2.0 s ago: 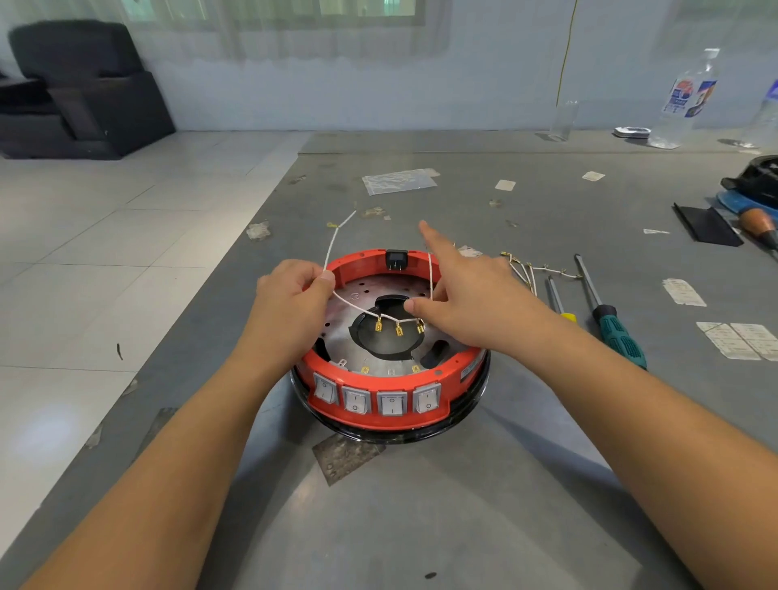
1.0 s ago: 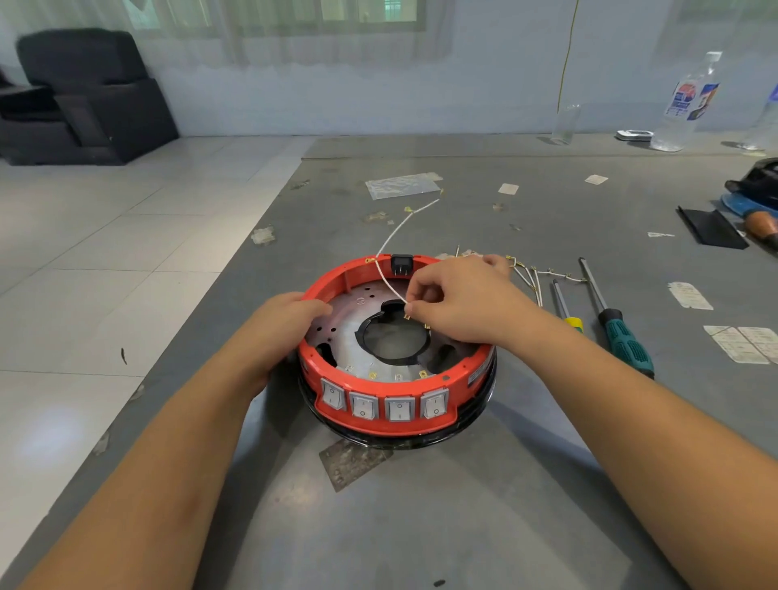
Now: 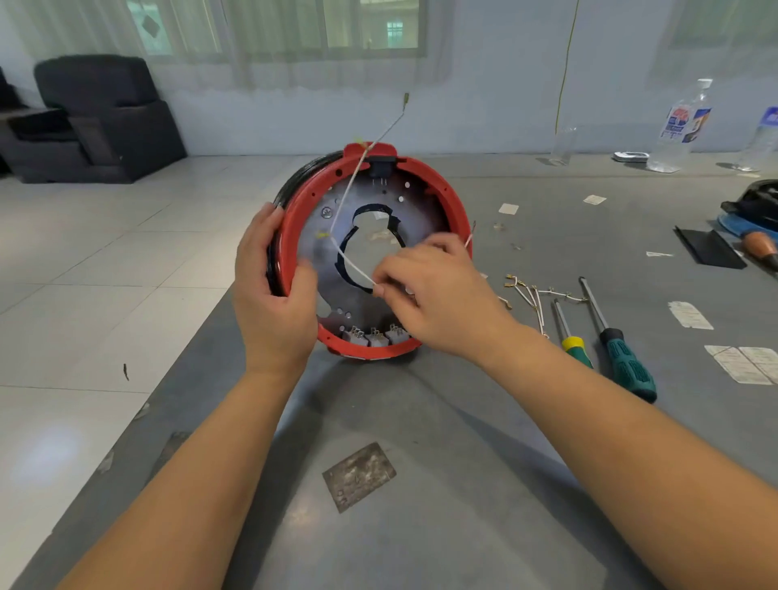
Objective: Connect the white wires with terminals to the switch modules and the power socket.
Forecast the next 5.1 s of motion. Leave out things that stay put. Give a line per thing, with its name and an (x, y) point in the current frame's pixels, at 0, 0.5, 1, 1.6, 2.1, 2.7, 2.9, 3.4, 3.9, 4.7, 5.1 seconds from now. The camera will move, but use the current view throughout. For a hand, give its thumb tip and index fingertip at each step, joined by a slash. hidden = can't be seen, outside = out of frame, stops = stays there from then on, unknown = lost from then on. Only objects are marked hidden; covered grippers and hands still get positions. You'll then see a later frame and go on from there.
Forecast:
round red and black appliance housing: (371, 249) (382, 256) (380, 253) (387, 252) stops
long white wire with several brass terminals: (365, 279) (356, 303) (351, 306) (356, 309) stops
left hand: (300, 260)/(278, 217) (324, 292)/(275, 233) (324, 311)/(275, 256) (356, 349)/(276, 255) (353, 349)/(278, 254) stops
right hand: (384, 287)/(386, 290) (372, 310)/(366, 314) (370, 306)/(367, 315) (368, 302)/(363, 306) (367, 304)/(362, 309) (368, 305)/(363, 308) (366, 307)/(361, 309) (365, 309)/(358, 312) (373, 309)/(366, 313) (379, 305)/(377, 309) (380, 305)/(376, 308)

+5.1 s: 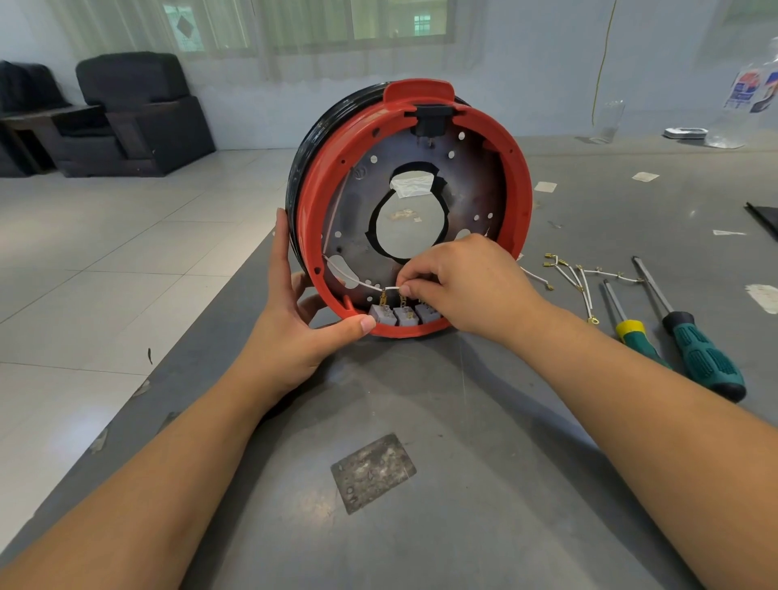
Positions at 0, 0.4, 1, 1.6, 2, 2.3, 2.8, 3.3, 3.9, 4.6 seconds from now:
long white wire with several brass terminals: (377, 287) (376, 288) (377, 286) (379, 287) (375, 284) (375, 284) (376, 285) (375, 285) (378, 283) (362, 278)
left hand: (374, 324)/(289, 210) (375, 327)/(290, 211) (375, 324)/(289, 213) (376, 324)/(288, 211) (376, 328)/(283, 213) (386, 337)/(279, 217) (395, 332)/(287, 215) (396, 332)/(288, 212) (383, 327)/(276, 207) (392, 322)/(310, 238)
right hand: (401, 278)/(396, 282) (400, 278)/(397, 282) (400, 279)/(397, 286) (407, 267)/(394, 267) (384, 276)/(381, 281) (386, 276)/(380, 278) (386, 273)/(381, 278) (385, 276)/(379, 282) (424, 275)/(414, 281) (395, 278)/(396, 282)

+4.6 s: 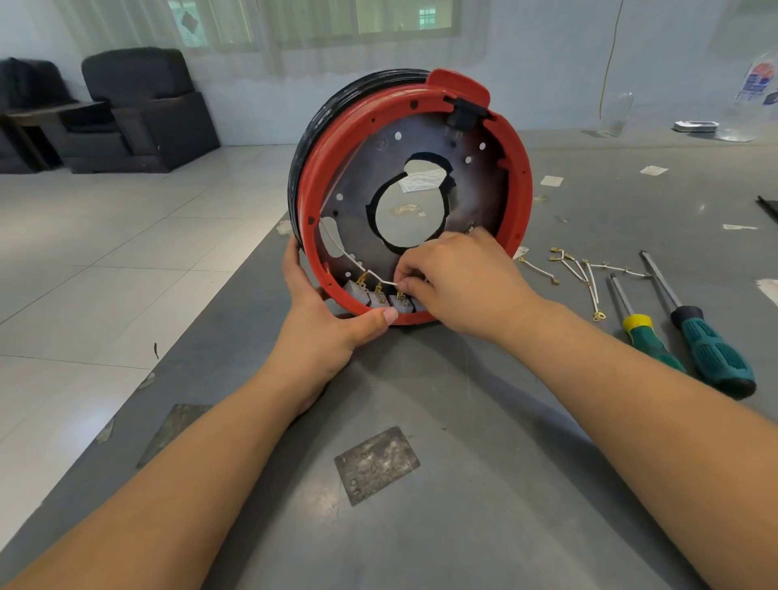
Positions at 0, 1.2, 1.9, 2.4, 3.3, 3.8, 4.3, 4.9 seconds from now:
long white wire with several brass terminals: (366, 271) (360, 268) (357, 268) (356, 268) (352, 262) (367, 261) (355, 250) (353, 250)
left hand: (396, 316)/(314, 231) (394, 313)/(322, 229) (389, 310)/(318, 232) (389, 309)/(320, 234) (375, 300)/(347, 260) (394, 305)/(346, 242) (382, 293)/(339, 255) (382, 293)/(347, 257)
right hand: (400, 271)/(400, 275) (399, 265)/(396, 272) (393, 269)/(387, 277) (390, 267)/(383, 277) (401, 275)/(399, 279) (400, 275)/(399, 278) (396, 266)/(396, 273) (397, 261)/(396, 268)

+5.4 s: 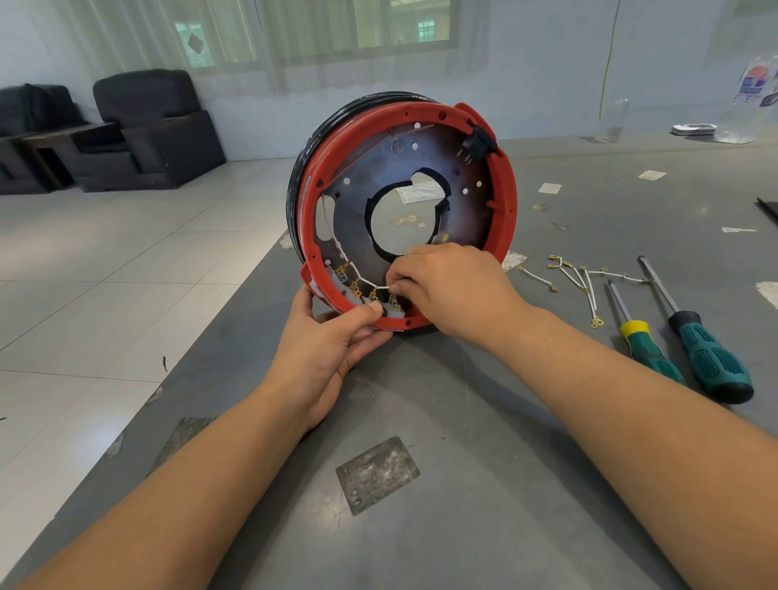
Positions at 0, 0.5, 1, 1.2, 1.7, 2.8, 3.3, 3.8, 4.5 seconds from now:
round red and black appliance housing: (401, 210) (393, 210) (362, 212) (361, 214) (364, 211) (340, 215) stops
long white wire with several brass terminals: (353, 265) (346, 264) (323, 266) (325, 269) (331, 267) (324, 277) (334, 280) stops
white jumper wire with brass terminals: (569, 274) (569, 274) (569, 274) (569, 274) (569, 274) (569, 274) (569, 274) (569, 274) (542, 272)
short white wire with brass terminals: (537, 277) (537, 277) (537, 277) (537, 277) (537, 277) hidden hidden hidden (499, 301)
curved white wire with brass terminals: (591, 292) (591, 292) (591, 292) (591, 292) (591, 292) (591, 292) (591, 292) (562, 275) hidden
left hand: (381, 307)/(348, 272) (376, 303)/(342, 274) (362, 296)/(347, 288) (366, 298)/(356, 291) (372, 296)/(367, 287) (319, 271)/(288, 274) (325, 270)/(289, 272) stops
right hand: (391, 274)/(389, 282) (388, 277)/(382, 280) (397, 327)/(398, 290) (393, 314)/(404, 291) (398, 315)/(408, 295) (476, 283)/(493, 263) (474, 276)/(512, 254) (477, 294)/(513, 292) (530, 273)/(539, 271)

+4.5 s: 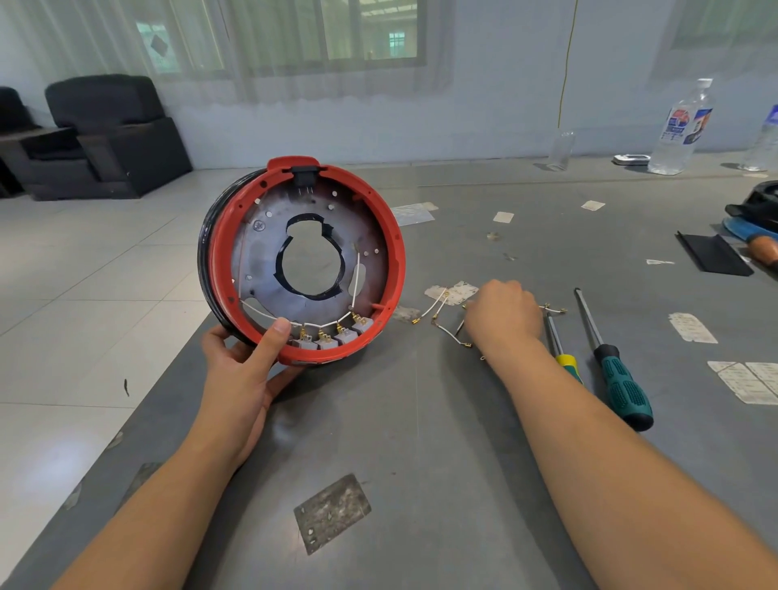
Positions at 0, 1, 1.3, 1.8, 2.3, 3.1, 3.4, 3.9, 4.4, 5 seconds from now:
round red and black appliance housing: (303, 260) (299, 260) (313, 260) (324, 261) (322, 259) (322, 261) (321, 260) (323, 260) (330, 260) (331, 259)
white jumper wire with brass terminals: (486, 310) (405, 268) (323, 316) (308, 333) (307, 334) (303, 338) (303, 339) (303, 342) (318, 337) (316, 334)
left hand: (284, 322)/(254, 314) (278, 322)/(252, 313) (299, 345)/(263, 310) (301, 351)/(272, 312) (301, 347)/(274, 314) (291, 345)/(281, 318) (291, 346)/(282, 320) (292, 346)/(283, 320) (296, 343)/(276, 313) (293, 329)/(285, 309)
right hand: (479, 307)/(489, 303) (402, 259)/(389, 251) (334, 310)/(328, 308) (317, 324)/(314, 327) (316, 325)/(313, 328) (312, 322)/(306, 328) (314, 324)/(306, 331) (311, 326)/(307, 331) (337, 317)/(332, 320) (332, 328)/(334, 332)

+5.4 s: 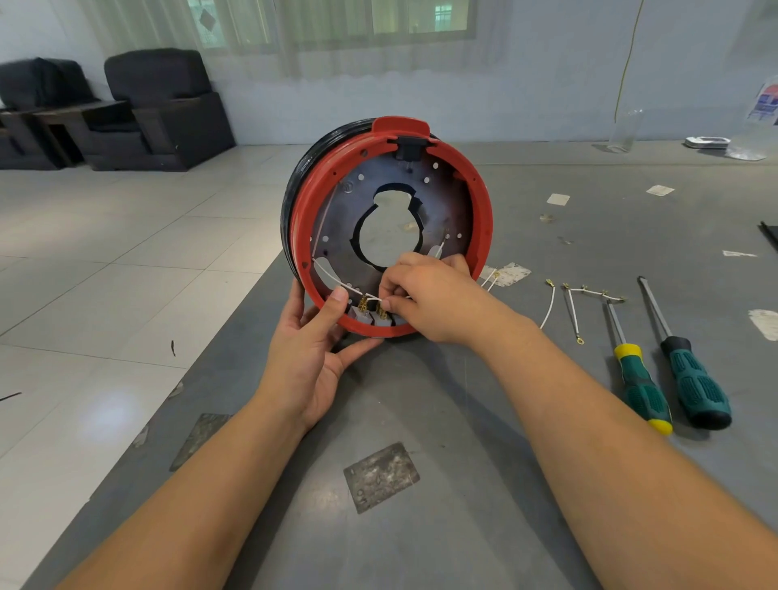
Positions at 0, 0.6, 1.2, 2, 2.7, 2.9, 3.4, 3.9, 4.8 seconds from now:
long white wire with several brass terminals: (354, 290) (354, 287) (353, 287) (352, 288) (343, 284) (344, 276) (340, 281) stops
white jumper wire with brass terminals: (377, 299) (377, 294) (375, 295) (374, 296) (373, 293) (372, 288) (369, 292) (382, 288) (368, 286)
left hand: (348, 296)/(336, 271) (350, 295)/(337, 270) (353, 295)/(339, 268) (347, 293)/(330, 276) (323, 279)/(328, 282) (360, 297)/(350, 284) (364, 311)/(353, 291) (365, 310)/(345, 286) (365, 305)/(331, 289)
right hand: (385, 294)/(386, 302) (382, 291)/(382, 296) (382, 292)/(382, 296) (384, 297)/(379, 296) (382, 335)/(388, 292) (373, 324)/(383, 288) (369, 334)/(373, 287) (413, 275)/(389, 264) (382, 273)/(379, 282)

